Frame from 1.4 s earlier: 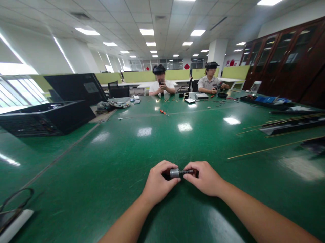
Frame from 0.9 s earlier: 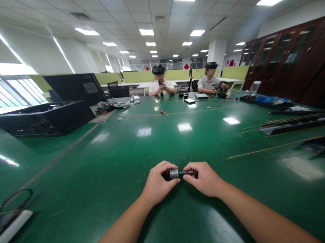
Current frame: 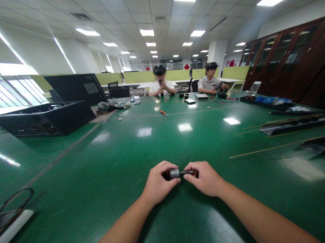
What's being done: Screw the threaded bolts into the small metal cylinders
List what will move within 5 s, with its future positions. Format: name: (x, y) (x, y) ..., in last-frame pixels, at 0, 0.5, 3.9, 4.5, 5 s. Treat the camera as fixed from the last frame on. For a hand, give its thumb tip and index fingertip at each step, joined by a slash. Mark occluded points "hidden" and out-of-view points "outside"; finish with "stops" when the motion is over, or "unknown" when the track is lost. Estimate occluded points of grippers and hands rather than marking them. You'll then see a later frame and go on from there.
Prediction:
silver metal cylinder with shaft: hidden hidden outside (105, 212) (140, 184)
right hand: (186, 177)/(184, 177) (189, 175)/(188, 175) (176, 227)/(169, 228) (177, 231)/(168, 227) (179, 190)/(175, 186)

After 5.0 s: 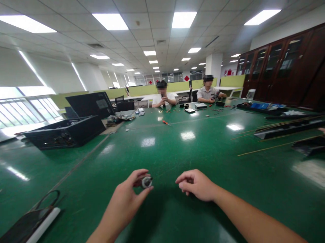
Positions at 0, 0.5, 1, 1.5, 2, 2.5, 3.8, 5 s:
silver metal cylinder with shaft: (147, 182) (173, 179) stops
dark threaded bolt with copper end: (138, 182) (184, 178) stops
left hand: (150, 186)/(147, 174) (177, 185)/(179, 175) stops
right hand: (179, 187)/(176, 185) (185, 186)/(178, 180) (184, 185)/(180, 183) (182, 183)/(179, 185) (183, 184)/(180, 185) stops

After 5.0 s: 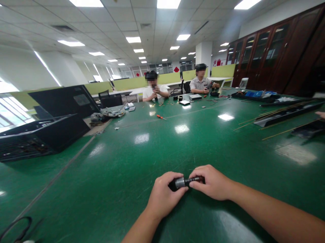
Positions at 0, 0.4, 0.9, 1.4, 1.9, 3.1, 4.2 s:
silver metal cylinder with shaft: (179, 182) (179, 183) (179, 183) (181, 185) (180, 185) (180, 184) (170, 174)
dark threaded bolt with copper end: (196, 179) (195, 179) (196, 180) (196, 182) (195, 182) (196, 181) (201, 168)
left hand: (185, 189)/(184, 179) (185, 188)/(184, 178) (185, 190)/(185, 179) (187, 192)/(187, 183) (186, 191)/(186, 181) (185, 190)/(185, 181) (176, 176)/(172, 169)
right hand: (191, 185)/(191, 186) (192, 184)/(191, 185) (191, 185)/(191, 186) (192, 189)/(190, 188) (192, 187)/(191, 187) (192, 186)/(192, 187) (194, 171)/(193, 172)

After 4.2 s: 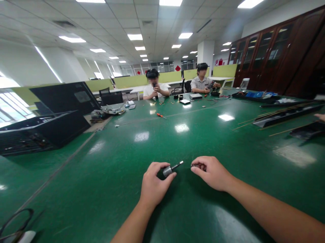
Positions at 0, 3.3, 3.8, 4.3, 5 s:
silver metal cylinder with shaft: hidden outside hidden hidden (179, 177)
dark threaded bolt with copper end: hidden outside hidden hidden (193, 175)
right hand: (192, 169)/(190, 170) outside/(180, 241) outside/(180, 241) (187, 235)/(178, 219) (193, 183)/(184, 171)

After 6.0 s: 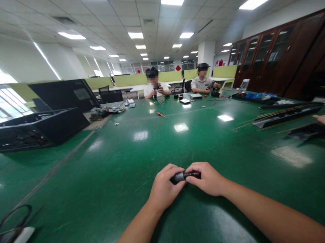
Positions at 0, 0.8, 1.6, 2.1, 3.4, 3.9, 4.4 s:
silver metal cylinder with shaft: (179, 177) (177, 176) (176, 175) (176, 175) (174, 173) stops
dark threaded bolt with copper end: (193, 174) (193, 173) (194, 172) (196, 171) (197, 169) stops
left hand: (183, 180)/(186, 173) (182, 179)/(184, 172) (181, 179)/(182, 171) (181, 179)/(182, 171) (179, 177)/(180, 170) stops
right hand: (188, 179)/(185, 178) (188, 178)/(186, 176) (190, 177)/(188, 176) (190, 176)/(190, 175) (190, 174)/(191, 174) stops

